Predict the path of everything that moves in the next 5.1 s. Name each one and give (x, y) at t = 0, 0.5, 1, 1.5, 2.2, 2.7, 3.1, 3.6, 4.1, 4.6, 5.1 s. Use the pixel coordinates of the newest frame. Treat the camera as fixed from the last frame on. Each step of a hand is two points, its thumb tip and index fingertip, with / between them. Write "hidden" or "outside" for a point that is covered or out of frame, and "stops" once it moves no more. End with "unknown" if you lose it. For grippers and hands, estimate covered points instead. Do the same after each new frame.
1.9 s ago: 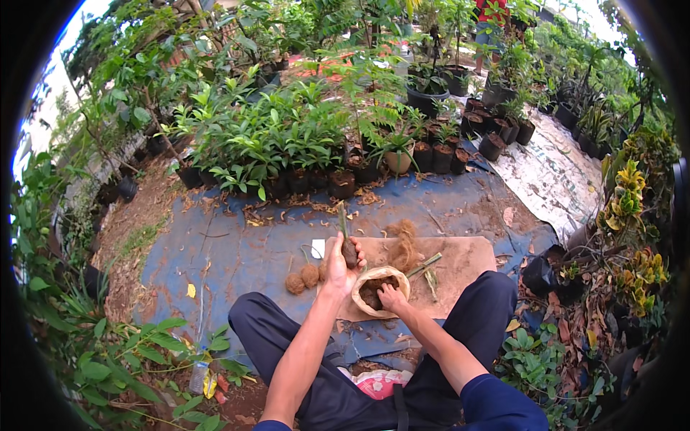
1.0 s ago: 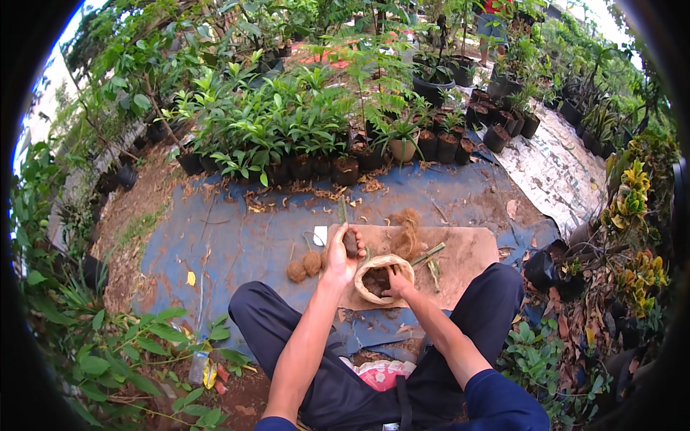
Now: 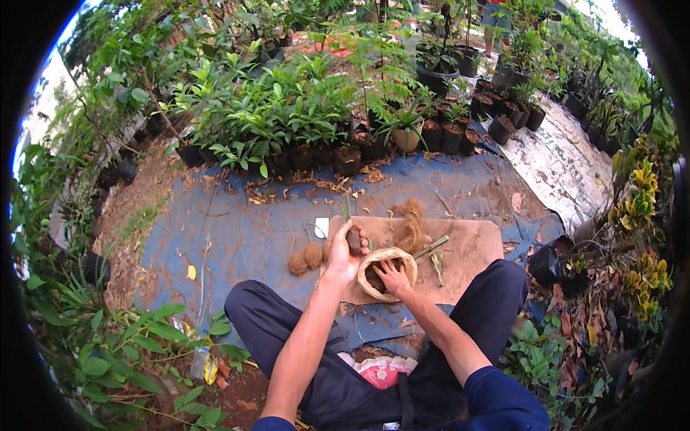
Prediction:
green plant cutting with soil ball: (353, 235) (353, 236) (353, 236) (353, 237) (352, 239) (352, 239) (355, 240) (355, 240) (355, 240) (361, 242) (359, 256)
right hand: (385, 287)/(375, 267) (373, 285)/(366, 277) (374, 288)/(370, 271) (363, 287)/(368, 276) (370, 286)/(366, 276) (371, 285)/(370, 277) (367, 285)/(363, 277) (366, 283)/(364, 277) (370, 266)/(374, 264) (386, 256)/(382, 253) (394, 244)/(384, 242)

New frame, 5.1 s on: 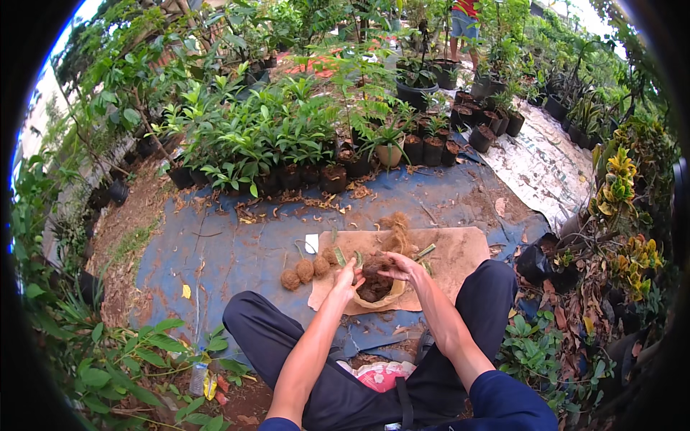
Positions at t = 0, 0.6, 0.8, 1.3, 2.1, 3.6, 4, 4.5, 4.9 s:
green plant cutting with soil ball: (349, 267) (355, 260) (355, 258) (348, 252) (344, 241) (340, 236) (351, 230) stops
left hand: (354, 258)/(357, 264) (359, 252)/(349, 254) (356, 252)/(347, 252) (351, 249)/(341, 250) (342, 237)/(335, 240) (333, 222)/(343, 218) (338, 216)/(359, 213) (344, 218)/(357, 220) (338, 218)/(354, 216)
right hand: (382, 254)/(372, 253) (380, 251)/(369, 246) (383, 250)/(375, 245) (383, 259)/(382, 254) (379, 272)/(383, 265) (360, 224)/(356, 215) (359, 229)/(359, 216) (360, 225)/(359, 214) (370, 211)/(365, 213)

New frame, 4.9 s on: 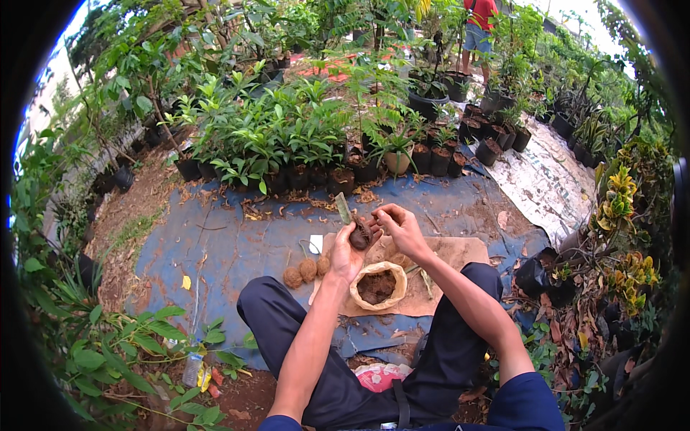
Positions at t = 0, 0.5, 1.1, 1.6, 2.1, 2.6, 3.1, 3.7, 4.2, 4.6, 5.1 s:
green plant cutting with soil ball: (357, 232) (355, 236) (359, 233) (364, 236) (356, 237) (357, 231) (355, 232) (361, 230) (380, 227) stops
left hand: (349, 218)/(364, 218) (350, 217)/(358, 226) (368, 230)/(367, 232) (364, 223)/(369, 224) (357, 219)/(361, 230) (352, 220)/(362, 221) (355, 220)/(358, 232) (332, 219)/(364, 215) (339, 219)/(369, 220) stops
right hand: (380, 213)/(374, 216) (380, 214)/(374, 218) (380, 214)/(372, 219) (383, 210)/(375, 216) (383, 210)/(374, 216) (383, 210)/(374, 216) (383, 209)/(375, 217) (362, 232)/(359, 227) (381, 217)/(375, 228) (386, 221)/(377, 231) (388, 214)/(380, 226)

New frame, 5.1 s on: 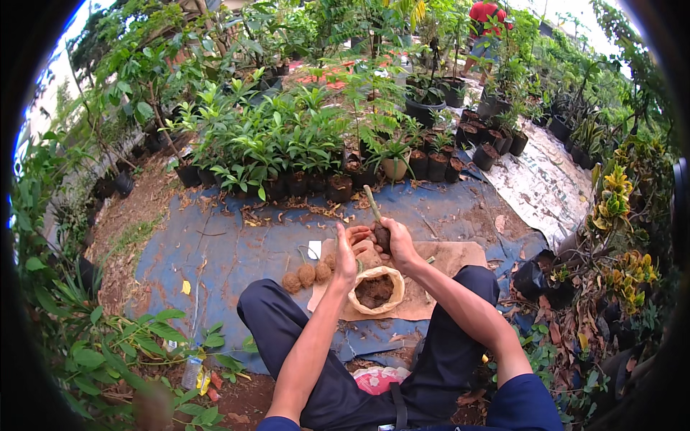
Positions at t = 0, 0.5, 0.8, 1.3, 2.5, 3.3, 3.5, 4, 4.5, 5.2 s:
green plant cutting with soil ball: (381, 231) (389, 229) (390, 228) (392, 226) (383, 235) (386, 234) (391, 231) (385, 234) (392, 231) (365, 238)
left hand: (337, 224)/(366, 228) (337, 225)/(366, 229) (337, 224)/(366, 229) (336, 225)/(365, 229) (337, 226)/(361, 230) (325, 227)/(354, 231) (326, 227)/(354, 232) (345, 229)/(359, 237) (358, 235)/(366, 239) (357, 232)/(370, 232)
right hand: (383, 218)/(376, 230) (384, 220)/(380, 224) (387, 216)/(380, 221) (391, 208)/(383, 217) (376, 224)/(377, 231) (379, 220)/(376, 224) (380, 218)/(384, 225) (376, 222)/(378, 229) (382, 217)/(383, 223) (394, 206)/(372, 220)

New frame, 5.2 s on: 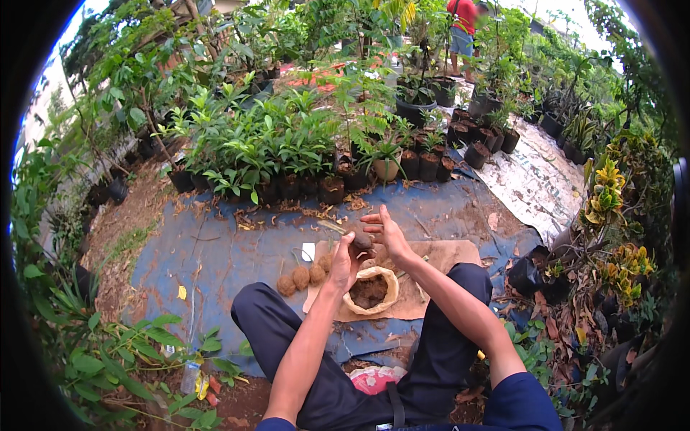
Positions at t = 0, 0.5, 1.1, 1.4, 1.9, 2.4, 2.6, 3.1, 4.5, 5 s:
green plant cutting with soil ball: (357, 239) (346, 242) (346, 244) (344, 243) (347, 243) (350, 248) (348, 246) (344, 239) stops
left hand: (349, 233)/(361, 233) (343, 232)/(356, 233) (351, 229)/(354, 241) (344, 228)/(352, 238) (343, 232)/(351, 236) (347, 226)/(354, 241) (348, 227)/(353, 240) (337, 223)/(350, 230) (333, 222)/(344, 230) (335, 224)/(341, 240)

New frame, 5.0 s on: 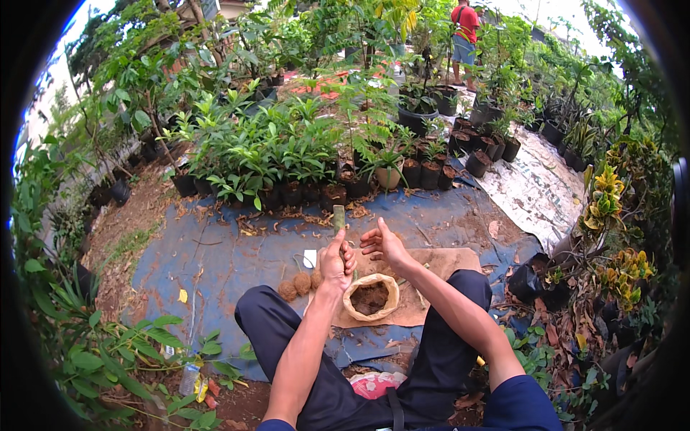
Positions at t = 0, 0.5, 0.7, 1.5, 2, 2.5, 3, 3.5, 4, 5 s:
green plant cutting with soil ball: (342, 248) (346, 247) (346, 247) (345, 242) (349, 249) (356, 247) (346, 246) (339, 246) (343, 249) (356, 239)
left hand: (337, 230)/(343, 246) (343, 232)/(351, 236) (348, 233)/(352, 241) (338, 233)/(351, 230) (345, 240)/(357, 243) (354, 232)/(365, 235) (343, 236)/(352, 238) (333, 237)/(342, 239) (342, 238)/(353, 237) (342, 236)/(367, 237)
right hand: (381, 218)/(363, 240) (380, 218)/(364, 239) (381, 218)/(363, 240) (382, 217)/(362, 239) (380, 219)/(362, 242) (380, 219)/(362, 241) (380, 219)/(364, 239) (381, 218)/(363, 239) (380, 219)/(365, 239) (357, 248)/(367, 229)

